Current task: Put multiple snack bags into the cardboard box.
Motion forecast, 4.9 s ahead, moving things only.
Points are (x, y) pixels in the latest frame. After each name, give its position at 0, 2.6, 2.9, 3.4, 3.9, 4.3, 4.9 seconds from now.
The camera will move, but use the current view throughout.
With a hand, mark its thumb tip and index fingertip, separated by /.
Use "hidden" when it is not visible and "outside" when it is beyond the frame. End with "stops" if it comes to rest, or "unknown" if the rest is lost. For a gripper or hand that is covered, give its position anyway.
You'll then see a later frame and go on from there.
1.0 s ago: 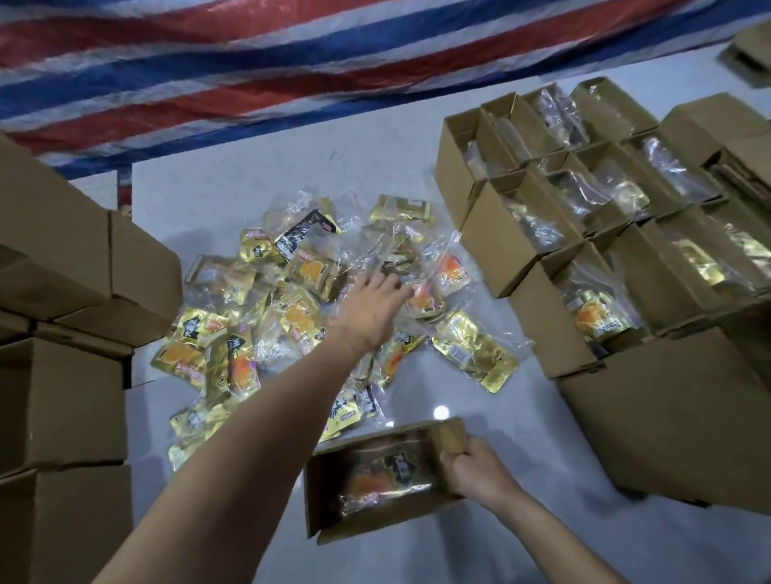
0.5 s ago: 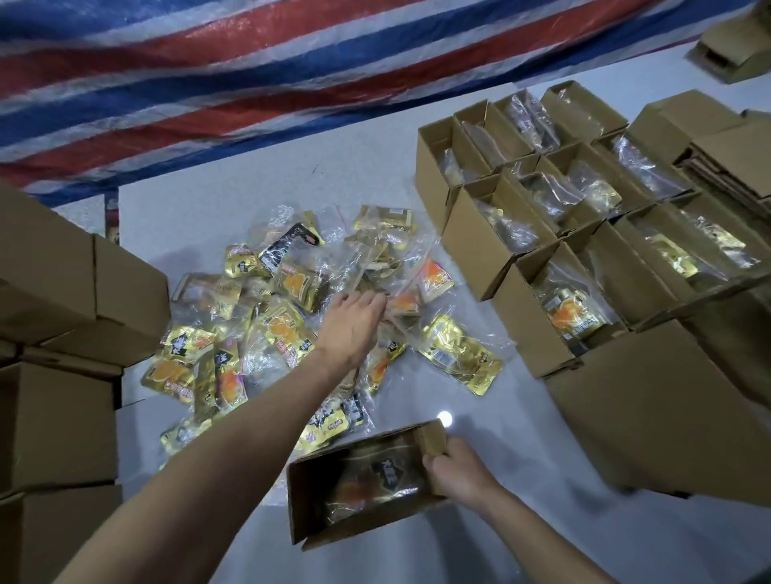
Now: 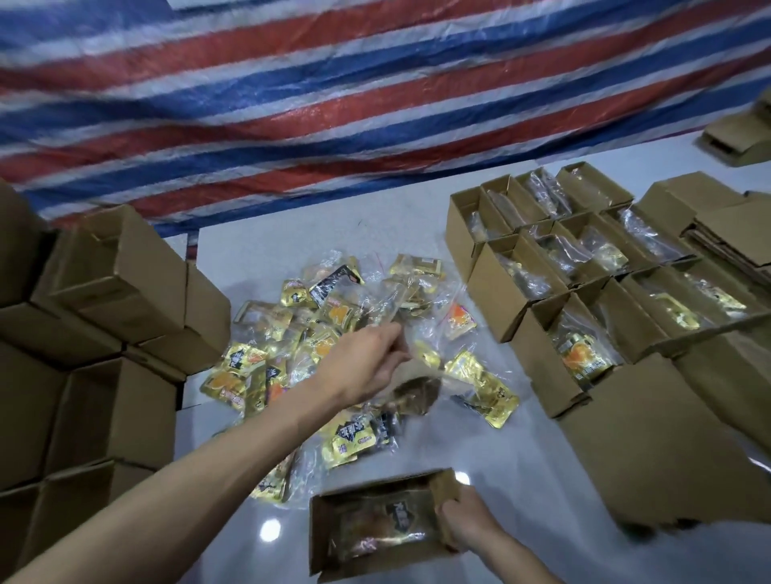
open cardboard box: (383, 525) (356, 580) (366, 564) (366, 570) (363, 571) (356, 565) (351, 583)
clear bag of gold snack packets: (407, 376) outside outside outside outside outside outside
left hand: (405, 351)/(400, 351) (358, 553)/(348, 566) (367, 573)/outside (362, 574)/outside (348, 578)/(335, 544) outside outside/(338, 581)
right hand: (447, 503)/(434, 505) (358, 561)/(347, 553) (408, 555)/(396, 557) (408, 561)/(401, 573) outside/(405, 581) (411, 580)/(399, 567) (410, 570)/(405, 575)

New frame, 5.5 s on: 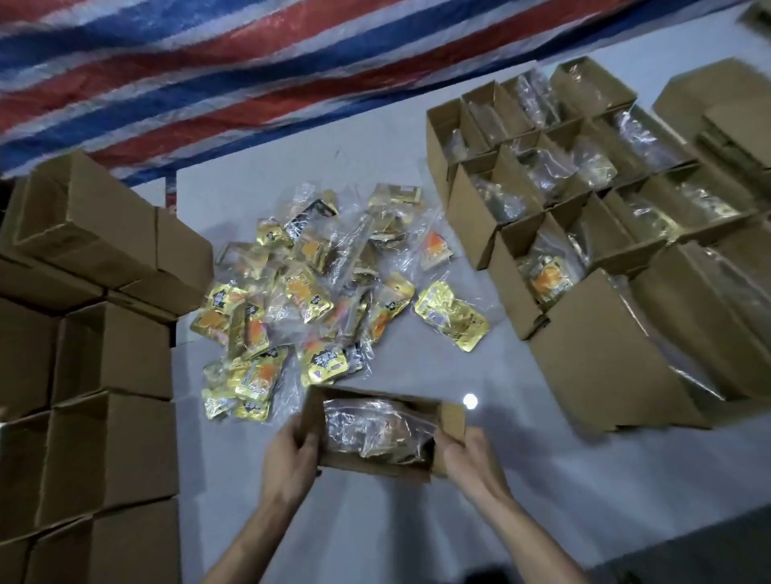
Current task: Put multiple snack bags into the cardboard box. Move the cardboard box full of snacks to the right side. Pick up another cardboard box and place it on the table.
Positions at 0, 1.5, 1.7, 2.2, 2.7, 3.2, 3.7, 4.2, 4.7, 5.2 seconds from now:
open cardboard box: (381, 434) (571, 217) (567, 221) (565, 226) (546, 228) stops
open cardboard box: outside outside outside outside outside outside outside outside outside (222, 539)
clear bag of gold snack packets: (379, 431) (574, 209) (571, 213) (571, 216) (563, 211) stops
left hand: (313, 434)/(319, 434) (521, 163)/(525, 154) (521, 164)/(525, 155) (525, 171)/(522, 161) (499, 151)/(487, 141) (146, 427)/(142, 415) outside outside outside outside
right hand: (437, 431)/(440, 452) (508, 381)/(498, 382) (506, 366)/(496, 367) (506, 319)/(496, 321) (479, 319)/(471, 323) (287, 368)/(275, 383) (160, 472)/(149, 498) (100, 515)/(78, 545) (68, 517)/(68, 520) (324, 498)/(302, 482)

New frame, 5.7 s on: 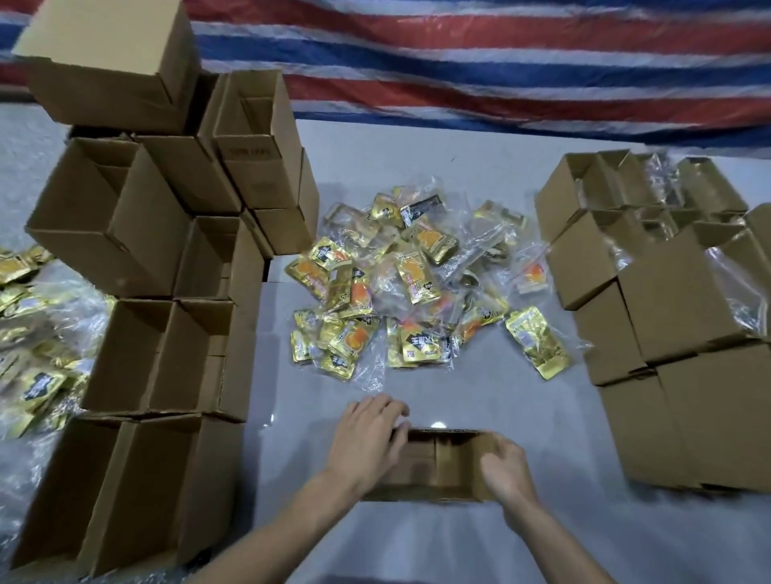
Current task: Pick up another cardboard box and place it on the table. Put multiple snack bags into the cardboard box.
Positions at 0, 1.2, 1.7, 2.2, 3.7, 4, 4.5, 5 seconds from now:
open cardboard box: (428, 465) (409, 417) (404, 424) (405, 426) (397, 424) (397, 428) (414, 418) (413, 411)
clear bag of gold snack packets: (349, 291) (373, 292) (413, 318) (442, 352) (415, 422) (406, 430) (421, 422) (421, 408)
left hand: (407, 415)/(408, 407) (394, 305)/(392, 313) (395, 295)/(402, 303) (422, 327)/(422, 332) (420, 438)/(411, 439) (429, 426)/(407, 421) (452, 375)/(455, 386) (410, 312)/(411, 312)
right hand: (477, 453)/(463, 441) (479, 410)/(464, 395) (469, 412)/(456, 400) (463, 414)/(449, 402) (465, 418)/(450, 407) (462, 421)/(448, 407) (477, 404)/(459, 397) (479, 394)/(460, 378)

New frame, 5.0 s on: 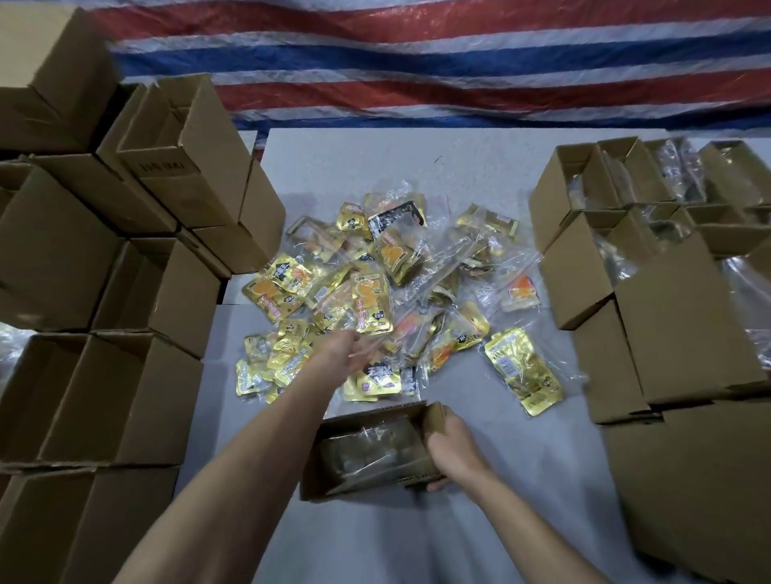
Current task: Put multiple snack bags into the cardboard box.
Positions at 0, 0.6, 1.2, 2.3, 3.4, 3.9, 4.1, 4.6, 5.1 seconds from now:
open cardboard box: (373, 452) (369, 455) (369, 454) (362, 473) (362, 474) (357, 484) (362, 481) (357, 478) (357, 474)
clear bag of gold snack packets: (371, 454) (370, 454) (369, 455) (345, 481) hidden hidden hidden hidden hidden
clear bag of gold and orange snack packets: (371, 302) (370, 310) (317, 339) (369, 445) (367, 466) (370, 480) (372, 478) (370, 470) (365, 473)
left hand: (360, 340)/(363, 339) (377, 329)/(366, 330) (326, 358)/(311, 353) (370, 429)/(353, 414) (342, 501)/(351, 496) (366, 450)/(367, 468) (369, 456)/(369, 473) (393, 477)/(388, 486) (356, 477)/(342, 476)
right hand: (434, 441)/(417, 419) (430, 440)/(413, 419) (432, 441)/(418, 412) (418, 452)/(407, 435) (419, 461)/(403, 445) (419, 468)/(397, 453) (420, 469)/(398, 453) stops

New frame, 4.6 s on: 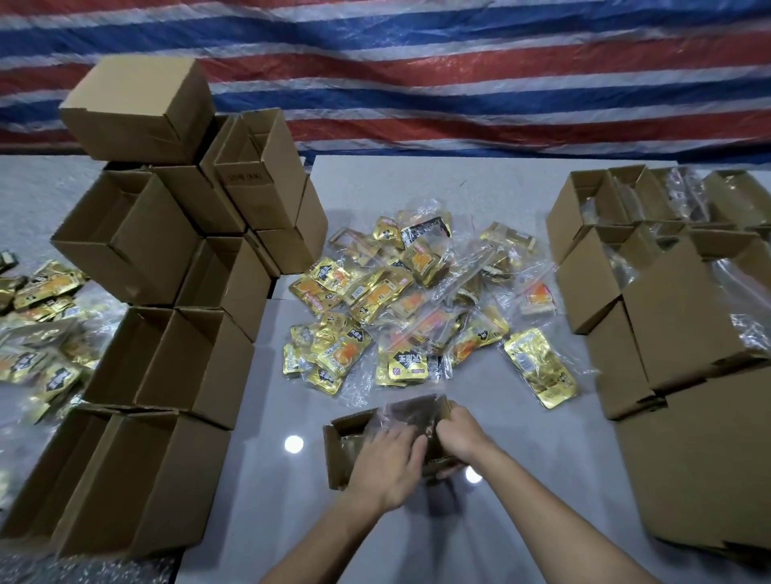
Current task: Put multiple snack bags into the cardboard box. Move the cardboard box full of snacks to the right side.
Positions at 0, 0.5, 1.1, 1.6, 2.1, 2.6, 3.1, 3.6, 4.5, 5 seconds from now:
open cardboard box: (389, 443) (389, 440) (391, 445) (456, 426) (576, 462) (641, 479) (633, 469) stops
open cardboard box: (145, 484) (145, 484) (145, 484) (145, 484) (145, 484) (145, 484) (145, 484) (145, 484) (188, 484) (339, 441)
clear bag of gold and orange snack packets: (404, 427) (398, 435) (405, 438) (463, 423) (572, 457) (634, 475) (639, 468) stops
left hand: (423, 435)/(418, 446) (390, 437)/(376, 439) (415, 443)/(397, 432) (436, 410)/(431, 395) (571, 460)/(538, 449) (629, 472)/(613, 462) (551, 435)/(556, 442) (304, 401)/(294, 420) (177, 497)/(163, 486) (329, 469)/(334, 456)
right hand: (442, 428)/(428, 418) (442, 430)/(429, 419) (445, 437)/(435, 418) (513, 429)/(497, 434) (599, 528)/(600, 535) (641, 550)/(638, 533) (621, 559)/(617, 561) (419, 415)/(409, 421) (419, 418)/(409, 426) (424, 432)/(419, 442)

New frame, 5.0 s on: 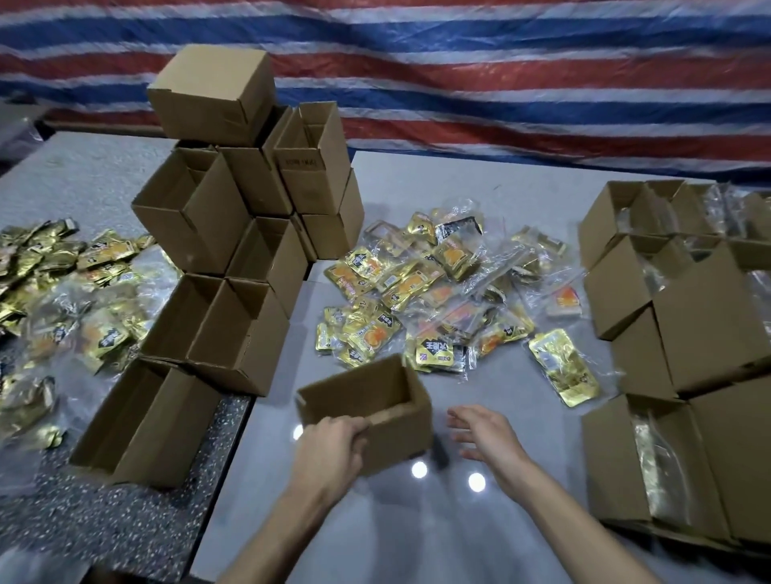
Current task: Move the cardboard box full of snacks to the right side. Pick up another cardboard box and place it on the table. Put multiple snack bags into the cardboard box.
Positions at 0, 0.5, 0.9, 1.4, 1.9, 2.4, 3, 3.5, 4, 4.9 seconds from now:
open cardboard box: (365, 415) (472, 434) (479, 423) (471, 428) (459, 427) (452, 432) (452, 441) (444, 431) (447, 432) (461, 413)
clear bag of gold snack packets: (411, 285) (411, 285) (411, 285) (411, 285) (420, 270) (463, 309) (500, 384) (442, 403) (458, 422) (476, 409)
left hand: (364, 430)/(368, 421) (446, 457)/(463, 452) (417, 337)/(424, 333) (411, 322)/(412, 323) (411, 258)/(413, 263) (424, 289)/(432, 295) (445, 341)/(449, 352) (407, 362)/(415, 368) (426, 433)/(425, 424) (479, 376)/(473, 396)
right hand: (452, 408)/(447, 416) (511, 434)/(508, 445) (527, 429)/(522, 437) (518, 426)/(508, 434) (507, 429)/(494, 439) (493, 427)/(485, 444) (495, 455)/(479, 432) (489, 446)/(478, 432) (488, 451)/(474, 434) (503, 437)/(491, 418)

